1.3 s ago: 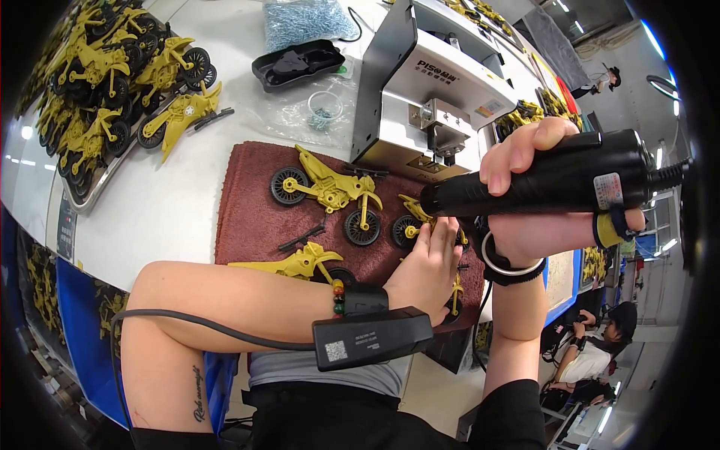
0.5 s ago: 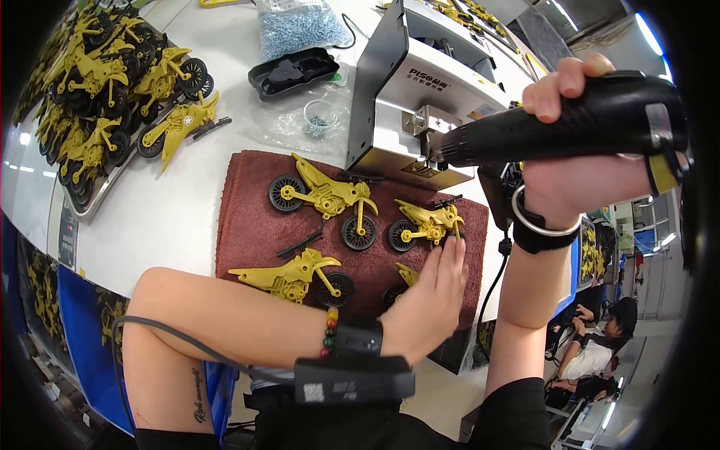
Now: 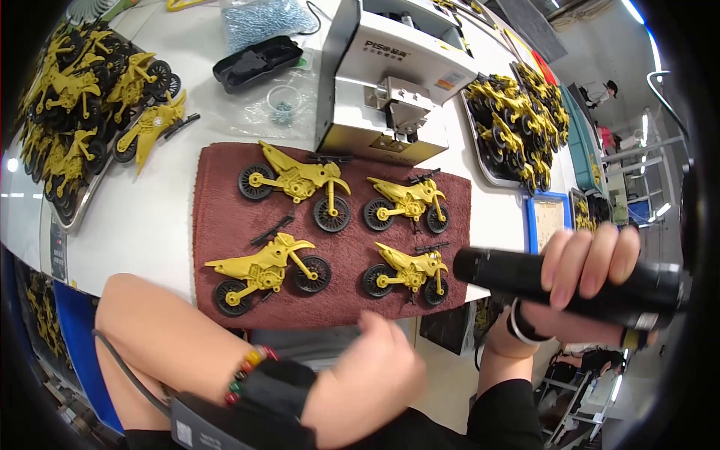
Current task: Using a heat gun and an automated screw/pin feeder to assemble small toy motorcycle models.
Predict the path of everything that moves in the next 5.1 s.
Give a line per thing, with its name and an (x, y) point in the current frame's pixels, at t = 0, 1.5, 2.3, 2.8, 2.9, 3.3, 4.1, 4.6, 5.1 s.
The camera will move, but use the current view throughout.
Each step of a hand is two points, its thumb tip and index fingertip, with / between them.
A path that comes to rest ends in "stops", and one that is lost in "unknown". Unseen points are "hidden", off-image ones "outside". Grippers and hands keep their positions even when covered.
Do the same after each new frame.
black electric screwdriver: (571, 283) (591, 293) (609, 172) (562, 82) (553, 78) (572, 209) (543, 279) (577, 181) (549, 97)
left hand: (381, 371)/(384, 351) (386, 289)/(395, 256) (388, 286)/(397, 252) (390, 287)/(401, 251) (391, 287)/(401, 251) (386, 286)/(398, 251) (386, 286)/(400, 251) (392, 287)/(402, 252) (391, 283)/(400, 246)
right hand: (648, 348)/(620, 271) (626, 329)/(562, 270) (677, 244)/(648, 129) (671, 150)/(576, 26) unknown

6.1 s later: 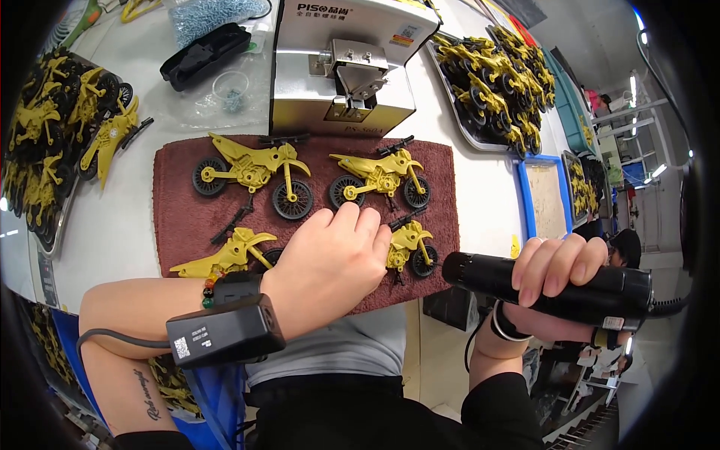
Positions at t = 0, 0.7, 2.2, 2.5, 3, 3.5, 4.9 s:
black electric screwdriver: (551, 286) (602, 236) (486, 316) (470, 331) (526, 38) (510, 86) (503, 221)
left hand: (367, 271)/(376, 232) (369, 273)/(366, 226) (426, 275)/(433, 238) (429, 275)/(436, 235) (418, 277)/(435, 235) (416, 274)/(432, 234) (426, 280)/(432, 234)

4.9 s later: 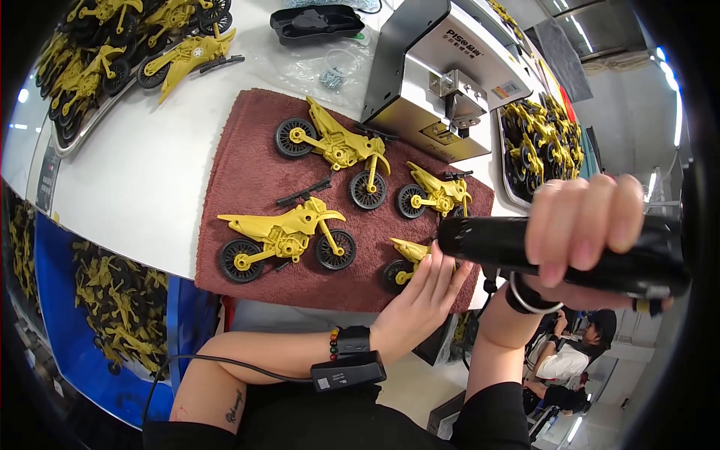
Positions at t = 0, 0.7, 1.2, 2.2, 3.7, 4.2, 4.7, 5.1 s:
black electric screwdriver: (562, 247) (588, 115) (528, 279) (530, 269) (518, 232) (504, 237) (600, 136) (583, 130)
left hand: (441, 299)/(460, 259) (300, 263)/(304, 204) (308, 262)/(309, 213) (316, 269)/(321, 222) (312, 261)/(322, 214) (314, 264)/(324, 214) stops

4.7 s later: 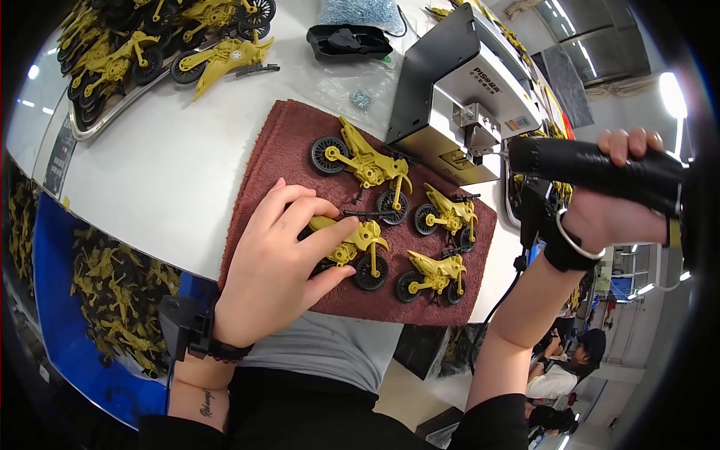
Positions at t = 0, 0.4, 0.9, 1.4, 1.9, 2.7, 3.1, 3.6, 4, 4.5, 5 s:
black electric screwdriver: (599, 171) (584, 168) (513, 274) (497, 320) (598, 173) (495, 277) (458, 361) (608, 242) (603, 171) (574, 188) (505, 152)
left hand: (337, 273)/(353, 226) (339, 274)/(355, 227) (324, 268)/(355, 226) (318, 268)/(351, 224) (387, 318)/(398, 249) (365, 285)/(377, 238) (370, 283)/(378, 233) (360, 285)/(391, 236) (348, 288)/(388, 234) (347, 289)/(386, 234) (363, 282)/(380, 236)
right hand: (682, 240)/(651, 141) (680, 204)/(632, 123) (623, 315)/(582, 264) (555, 396)/(516, 328) (672, 252)/(643, 145) (613, 373)/(564, 239) outside/(426, 297) unknown

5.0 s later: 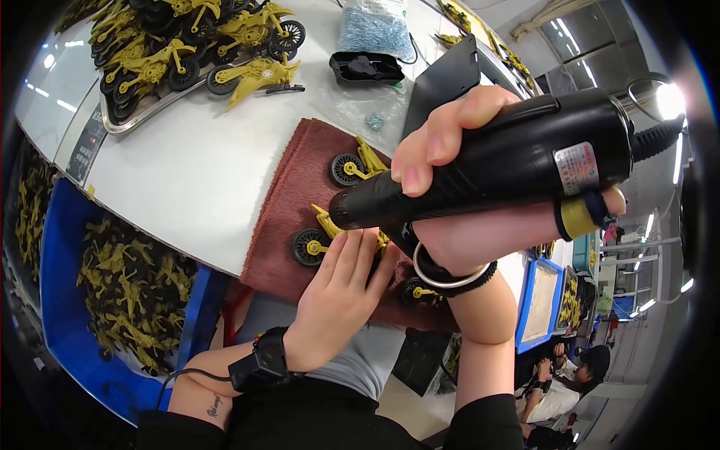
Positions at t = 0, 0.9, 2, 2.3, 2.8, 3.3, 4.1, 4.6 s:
black electric screwdriver: (489, 163) (602, 181) (516, 158) (524, 175) (574, 171) (547, 170) (585, 189) (569, 189)
left hand: (370, 286)/(387, 244) (398, 254)/(429, 175) (362, 199)/(371, 176) stops
right hand: (613, 221)/(482, 109) (674, 249)/(640, 147) (631, 234)/(507, 120) (637, 257)/(539, 140) (659, 229)/(611, 130) (649, 218)/(575, 125) (671, 249)/(639, 156) (657, 235)/(605, 147)

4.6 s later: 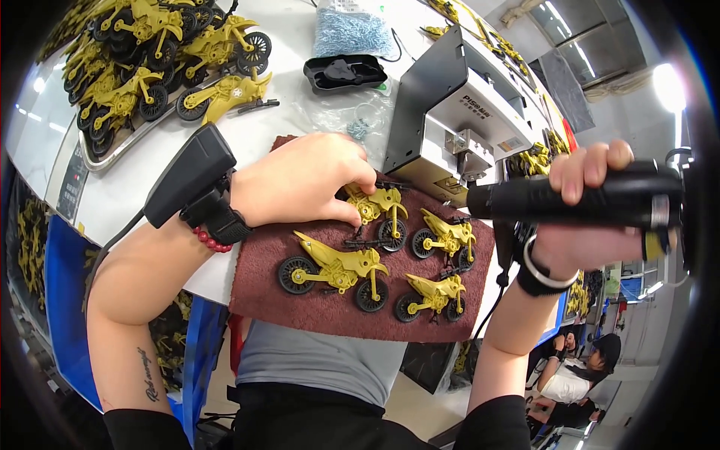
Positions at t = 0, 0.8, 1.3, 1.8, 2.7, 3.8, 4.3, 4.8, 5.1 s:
black electric screwdriver: (576, 199) (531, 242) (538, 243) (597, 188) (489, 144) (585, 171) (512, 115) (486, 87) (549, 146)
left hand: (353, 217)/(359, 189) (358, 220)/(366, 194) (360, 224)/(368, 199) (408, 277)/(422, 211) (394, 302)/(394, 229) (393, 297)/(406, 216) (393, 299)/(404, 218) (391, 300)/(397, 227) (393, 300)/(403, 228)
right hand: (670, 250)/(617, 152) (627, 320)/(551, 211) (637, 313)/(578, 214) (676, 273)/(644, 155) (635, 234)/(482, 74) (672, 217)/(613, 124) (640, 192)/(516, 61) (599, 120)/(435, 44) (640, 212)/(545, 87)

